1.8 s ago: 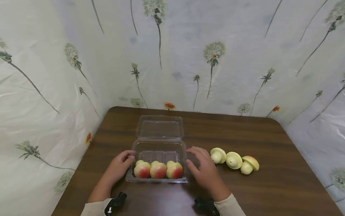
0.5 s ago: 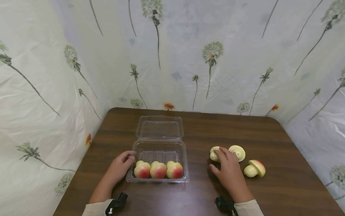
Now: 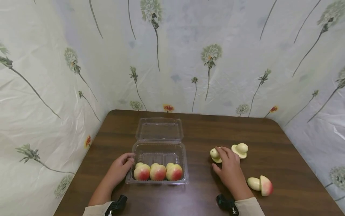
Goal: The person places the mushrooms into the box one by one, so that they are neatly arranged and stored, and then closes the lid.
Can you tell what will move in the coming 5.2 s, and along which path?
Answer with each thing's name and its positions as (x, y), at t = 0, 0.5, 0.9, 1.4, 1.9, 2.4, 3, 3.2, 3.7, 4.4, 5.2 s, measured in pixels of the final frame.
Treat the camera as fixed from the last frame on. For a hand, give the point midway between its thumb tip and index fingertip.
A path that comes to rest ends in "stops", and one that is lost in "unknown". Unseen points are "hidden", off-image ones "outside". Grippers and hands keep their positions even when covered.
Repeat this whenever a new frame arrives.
yellow toy mushroom with red cap: (216, 155) (216, 156) (214, 157) (210, 158) (205, 156) (201, 155) (192, 151) (189, 151) (179, 151) (162, 149) (144, 149)
right hand: (220, 154) (220, 154) (218, 154) (214, 154) (211, 153) (208, 151) (201, 151) (197, 149) (181, 148) (167, 146) (151, 147)

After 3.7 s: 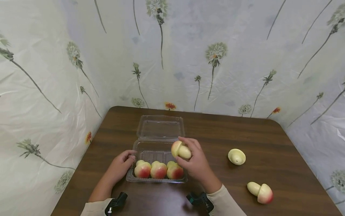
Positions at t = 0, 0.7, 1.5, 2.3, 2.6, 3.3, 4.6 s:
yellow toy mushroom with red cap: (181, 151) (164, 148) (145, 147) (145, 151) (144, 152) (147, 154) (147, 154)
right hand: (183, 147) (168, 145) (153, 145) (152, 148) (152, 149) (161, 145) (219, 144)

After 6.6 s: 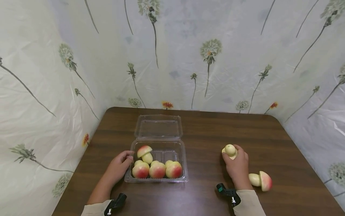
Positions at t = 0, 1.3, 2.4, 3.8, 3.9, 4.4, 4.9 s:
yellow toy mushroom with red cap: (230, 151) (225, 150) (212, 151) (195, 152) (194, 151) (184, 148) (170, 147)
right hand: (234, 148) (229, 143) (216, 147) (202, 151) (201, 151) (191, 148) (177, 147)

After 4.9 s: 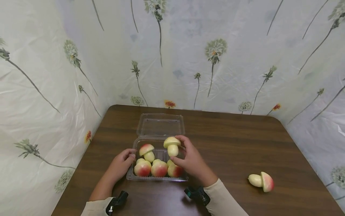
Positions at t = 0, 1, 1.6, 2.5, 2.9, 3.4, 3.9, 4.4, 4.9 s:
yellow toy mushroom with red cap: (172, 146) (163, 148) (162, 149) stops
right hand: (179, 146) (171, 147) (171, 148) (170, 147) (172, 151) (170, 159) (191, 157) (211, 161) (228, 161)

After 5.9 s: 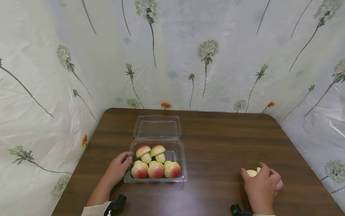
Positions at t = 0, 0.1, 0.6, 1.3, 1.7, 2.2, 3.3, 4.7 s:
yellow toy mushroom with red cap: (257, 175) (257, 174) (249, 171) (232, 167) (213, 163) (193, 152) (172, 151) (173, 154)
right hand: (255, 164) (254, 165) (247, 164) (233, 161) (216, 159) (196, 151) (180, 149) (196, 130)

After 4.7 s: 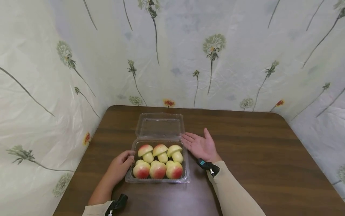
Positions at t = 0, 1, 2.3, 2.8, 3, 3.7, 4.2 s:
clear plastic box with hinged lid: (160, 149) (160, 148) (160, 148) (159, 154) (159, 159) stops
left hand: (143, 152) (143, 152) (143, 153) (143, 153) (142, 155) (136, 177) (134, 176)
right hand: (200, 129) (195, 124) (195, 121) (195, 127) (193, 142) (191, 157) (190, 159)

